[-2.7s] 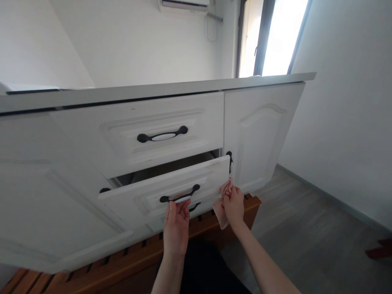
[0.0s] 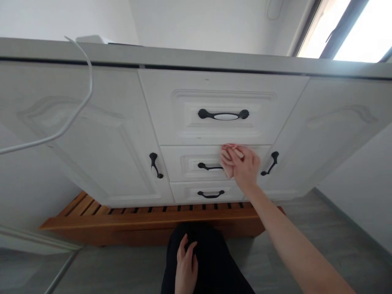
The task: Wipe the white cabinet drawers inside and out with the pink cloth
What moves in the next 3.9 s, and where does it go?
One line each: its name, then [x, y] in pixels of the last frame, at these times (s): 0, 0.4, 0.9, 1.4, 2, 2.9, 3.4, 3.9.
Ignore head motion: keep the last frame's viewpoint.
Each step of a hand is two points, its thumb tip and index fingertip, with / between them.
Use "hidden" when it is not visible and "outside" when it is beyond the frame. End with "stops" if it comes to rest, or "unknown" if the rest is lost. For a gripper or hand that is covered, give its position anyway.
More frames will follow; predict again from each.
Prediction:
pink cloth: [228, 159] [236, 173] [207, 163] [237, 169] [188, 184] [250, 186] [255, 234] hidden
left hand: [196, 256]/[197, 245] [193, 261]/[201, 250] [192, 262]/[200, 250] [192, 264]/[200, 251] [195, 262]/[202, 250] [195, 263]/[202, 250] [211, 209]/[216, 195] [214, 214]/[217, 202]
right hand: [230, 160]/[230, 150] [244, 173]/[247, 157] [195, 173]/[192, 171] [237, 175]/[236, 166] [192, 189]/[186, 181] [256, 194]/[249, 184] [263, 232]/[257, 214] unknown

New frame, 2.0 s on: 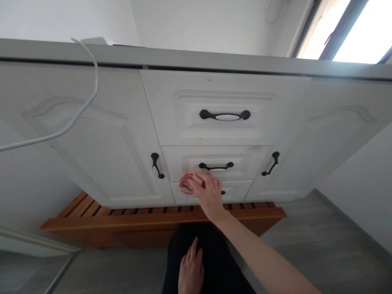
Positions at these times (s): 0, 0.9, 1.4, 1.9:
pink cloth: [189, 183] [250, 186] [256, 235] hidden
white drawer with black handle: [214, 193] [214, 193] [217, 198] [222, 207]
left hand: [195, 263]/[202, 250] [195, 263]/[202, 250] [211, 209]/[217, 195] [214, 214]/[217, 202]
right hand: [193, 188]/[188, 181] [257, 194]/[250, 184] [263, 232]/[258, 214] unknown

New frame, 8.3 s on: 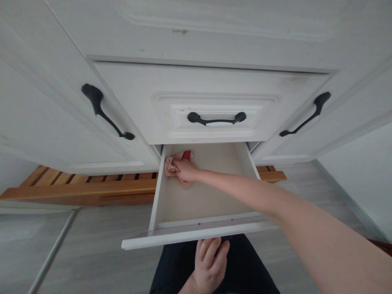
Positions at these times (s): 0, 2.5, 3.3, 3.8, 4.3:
pink cloth: [178, 167] [216, 146] [227, 206] [225, 148] [209, 163]
right hand: [173, 174]/[173, 171] [221, 145]/[216, 143] [239, 210]/[228, 205] [223, 152]/[224, 150] unknown

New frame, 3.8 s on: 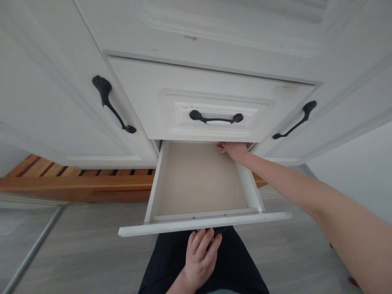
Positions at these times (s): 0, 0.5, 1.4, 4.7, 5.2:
pink cloth: [222, 148] [206, 160] [150, 204] [152, 220] [150, 234]
white drawer with black handle: [206, 222] [207, 223] [202, 221] [216, 210] [214, 213]
left hand: [213, 243]/[219, 238] [213, 242]/[220, 238] [211, 242]/[219, 237] [219, 246]/[221, 231] [224, 261]/[227, 241]

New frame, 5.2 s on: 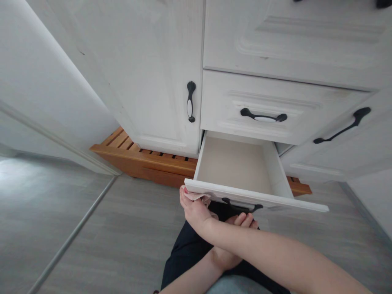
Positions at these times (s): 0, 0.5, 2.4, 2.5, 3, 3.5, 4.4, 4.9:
pink cloth: [198, 197] [216, 197] [230, 139] [245, 142] [284, 154] [261, 169] [210, 147] [253, 164]
white drawer with black handle: [244, 201] [240, 191] [240, 150] stops
left hand: [251, 241]/[256, 225] [250, 258]/[254, 256] [240, 174]/[242, 166] [239, 176]/[243, 167] [226, 189]/[231, 180] [223, 192]/[227, 185] [222, 191]/[225, 184] [222, 192]/[225, 189]
right hand: [189, 201]/[179, 189] [218, 206]/[208, 200] [230, 151]/[221, 145] [237, 154]/[230, 148] [275, 160]/[274, 154] [259, 175]/[257, 167] [208, 158]/[199, 148] [248, 169]/[238, 164]

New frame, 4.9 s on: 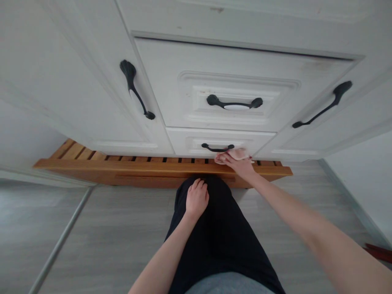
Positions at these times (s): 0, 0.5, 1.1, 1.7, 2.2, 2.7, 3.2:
pink cloth: [235, 155] [213, 143] [231, 148] [231, 162] [205, 155] [261, 174] [262, 208]
left hand: [205, 191]/[208, 187] [206, 190]/[209, 186] [205, 190]/[207, 187] [206, 190]/[208, 187] [205, 190]/[208, 186] [208, 190]/[211, 187] [222, 168]/[227, 152]
right hand: [230, 161]/[220, 158] [211, 157]/[203, 153] [232, 157]/[228, 156] [232, 171]/[225, 166] [205, 161]/[200, 158] [263, 177]/[256, 171] [268, 206]/[271, 195]

